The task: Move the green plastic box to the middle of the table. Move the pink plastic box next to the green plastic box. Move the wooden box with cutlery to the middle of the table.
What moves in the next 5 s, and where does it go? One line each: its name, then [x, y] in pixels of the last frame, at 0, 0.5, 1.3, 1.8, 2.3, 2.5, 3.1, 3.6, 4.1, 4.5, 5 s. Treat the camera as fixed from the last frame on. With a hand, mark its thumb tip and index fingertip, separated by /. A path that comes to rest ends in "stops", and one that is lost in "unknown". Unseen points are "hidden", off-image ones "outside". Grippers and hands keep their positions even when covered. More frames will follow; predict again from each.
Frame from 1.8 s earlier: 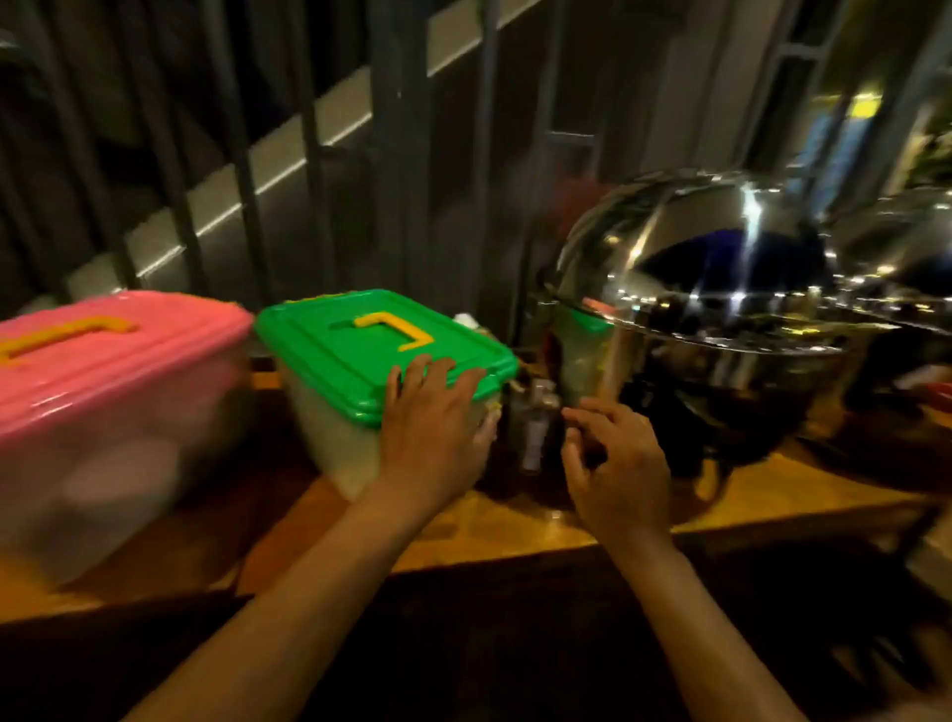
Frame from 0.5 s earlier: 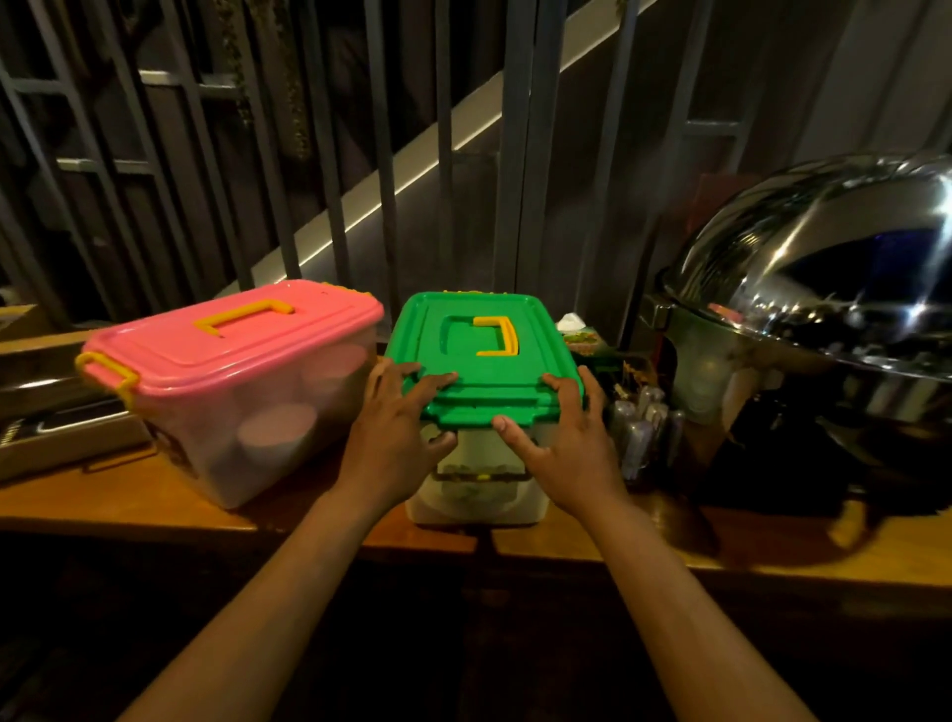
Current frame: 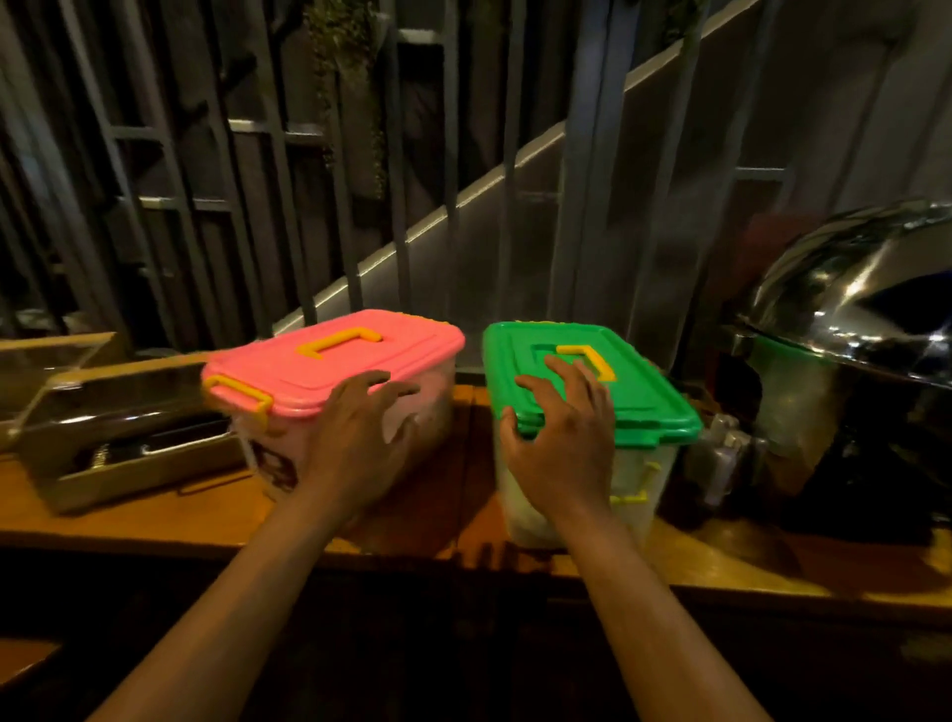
plastic box with pink lid: [335, 399] [362, 398] [378, 416] [401, 421] [420, 423] [418, 422] [481, 419] stops
wooden box with black chopsticks: [134, 432] [134, 432] [134, 432] [134, 432] [134, 432] [134, 432] [134, 432] [154, 407] [188, 416] [211, 428] [254, 434]
left hand: [411, 420]/[413, 387] [254, 376]/[260, 370] [314, 376]/[289, 372] [307, 382]/[302, 364] [334, 388]/[326, 371] [321, 385]/[319, 371] [72, 426]/[82, 402] [3, 423]/[22, 402] [6, 385]/[19, 372] [89, 395]/[101, 389] [129, 424]/[133, 414]
right hand: [511, 413]/[519, 382] [272, 419]/[301, 383] [370, 423]/[384, 378] [401, 436]/[399, 395] [437, 444]/[429, 401] [415, 435]/[415, 386] [128, 410]/[138, 384] [52, 445]/[66, 402] [11, 445]/[55, 404] [107, 452]/[127, 409] [172, 459]/[215, 421]

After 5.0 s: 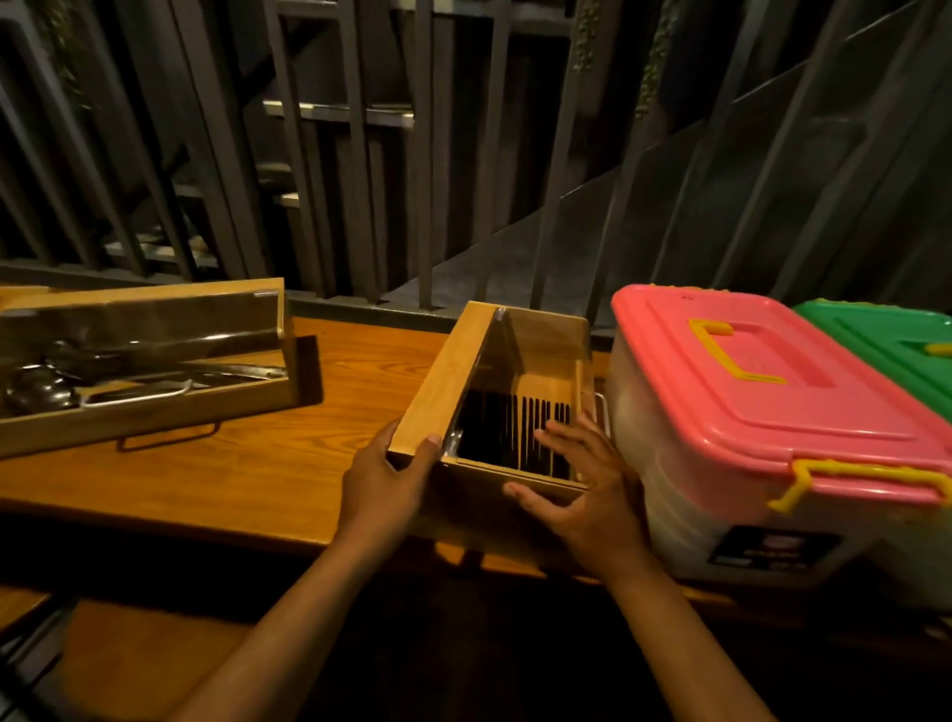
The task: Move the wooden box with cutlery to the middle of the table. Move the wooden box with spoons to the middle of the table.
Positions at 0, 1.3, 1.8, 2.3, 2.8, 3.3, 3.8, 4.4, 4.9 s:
wooden box with black chopsticks: [503, 424] [535, 422] stops
wooden box with metal spoons: [146, 365] [146, 365] [146, 365] [146, 365] [121, 372] [156, 372] [256, 386] [329, 393] [340, 391]
left hand: [434, 431]/[415, 411] [140, 497]/[140, 439] outside outside outside outside/[22, 339] [116, 380]/[121, 356] [205, 390]/[202, 368] [203, 390]/[205, 368]
right hand: [514, 487]/[535, 430] [259, 473]/[285, 418] [36, 437]/[62, 389] outside outside [0, 409]/[74, 373] [140, 431]/[201, 389] [245, 444]/[300, 403] [260, 433]/[306, 400]

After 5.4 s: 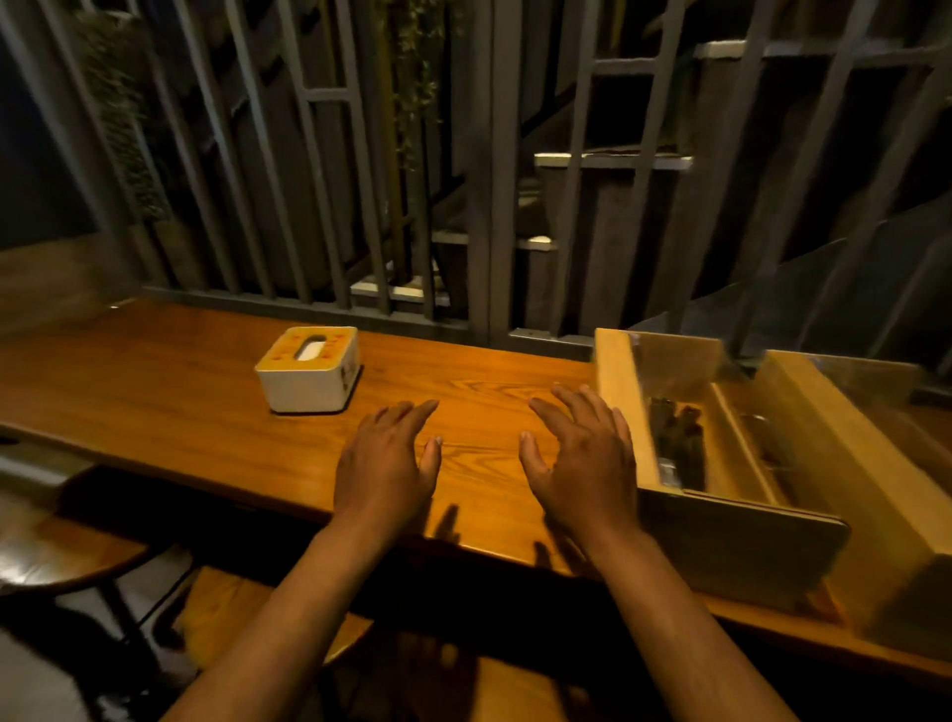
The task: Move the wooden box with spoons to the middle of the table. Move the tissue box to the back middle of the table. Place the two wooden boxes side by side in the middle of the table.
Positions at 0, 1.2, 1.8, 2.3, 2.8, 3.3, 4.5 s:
wooden box with metal spoons: [707, 462] [707, 462] [707, 462] [707, 462] [707, 462] [707, 462] [659, 431]
white tissue box with orange top: [309, 369] [351, 405] [488, 444] [513, 412] [531, 355] [536, 345] [543, 349]
left hand: [437, 433]/[429, 390] [316, 420]/[322, 385] [458, 473]/[470, 425] [476, 447]/[490, 404] [501, 390]/[514, 344] [510, 376]/[518, 330] [660, 488]/[649, 407]
right hand: [527, 431]/[531, 396] [352, 426]/[354, 385] [485, 480]/[503, 435] [526, 447]/[521, 422] [538, 398]/[541, 359] [548, 389]/[544, 335] [697, 502]/[712, 411]

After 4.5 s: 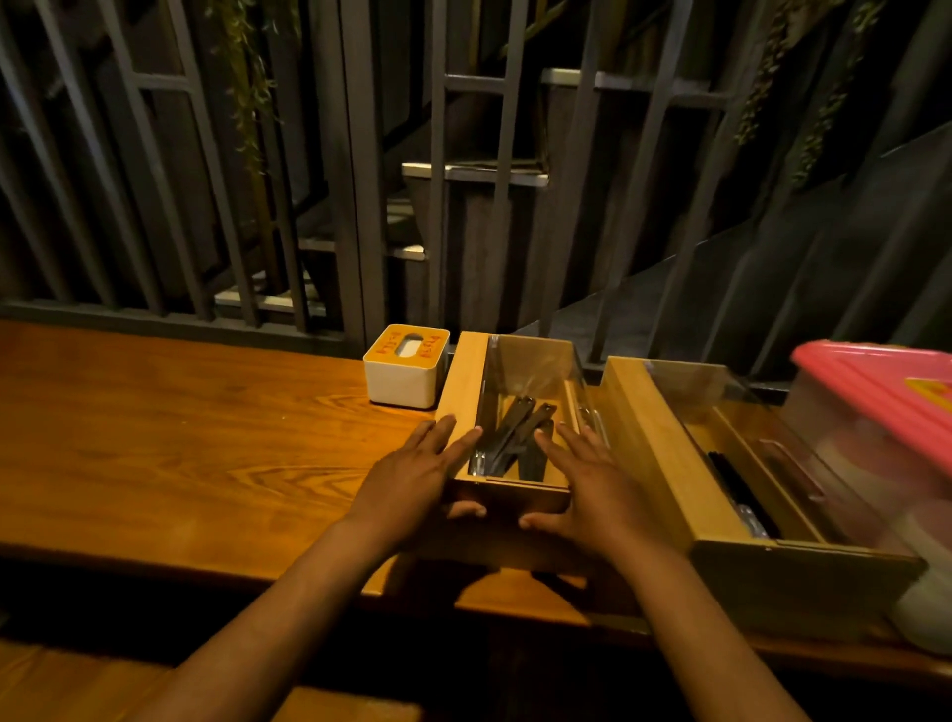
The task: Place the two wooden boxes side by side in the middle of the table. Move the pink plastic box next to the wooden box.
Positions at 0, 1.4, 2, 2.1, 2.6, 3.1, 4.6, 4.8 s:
plastic box with pink lid: [885, 454] [885, 454] [885, 454] [885, 454] [885, 454] [885, 454] [858, 472] [848, 467]
wooden box with black chopsticks: [744, 488] [744, 488] [686, 476] [680, 473] [650, 443] [644, 423] [702, 438] [702, 438]
wooden box with metal spoons: [513, 439] [508, 404] [489, 411] stops
left hand: [485, 501]/[480, 420] [479, 450]/[476, 399] [793, 556]/[761, 488] [802, 573]/[771, 496] [718, 506]/[705, 449] [683, 466]/[675, 416] outside outside
right hand: [521, 512]/[537, 421] [524, 457]/[537, 398] [823, 591]/[814, 496] [819, 600]/[816, 495] [745, 531]/[749, 450] [715, 492]/[721, 423] outside outside

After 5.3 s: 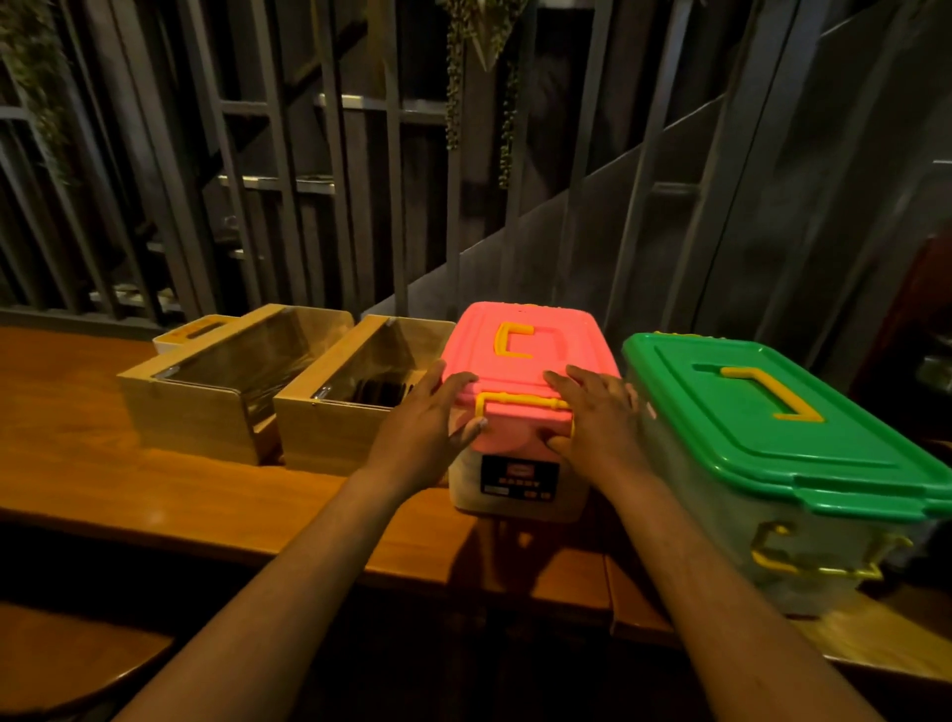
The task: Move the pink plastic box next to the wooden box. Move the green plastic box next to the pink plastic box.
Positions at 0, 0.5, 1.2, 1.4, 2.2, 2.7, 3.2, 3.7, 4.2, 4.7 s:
plastic box with green lid: [785, 462] [785, 462] [785, 462] [785, 462] [689, 448] [657, 438] [646, 415] [644, 402] stops
left hand: [485, 421]/[473, 377] [481, 402]/[470, 362] [503, 407]/[496, 365] [560, 415]/[555, 380] [833, 501]/[780, 449] [786, 485]/[727, 421] [732, 442]/[696, 386] [705, 418]/[685, 368] [718, 415]/[685, 366] [722, 409]/[685, 370]
right hand: [545, 437]/[549, 369] [536, 417]/[543, 357] [542, 425]/[555, 363] [602, 410]/[610, 362] [850, 536]/[857, 444] [794, 494]/[812, 416] [757, 458]/[776, 391] [735, 432]/[757, 373] [738, 429]/[759, 371] [744, 432]/[762, 372]

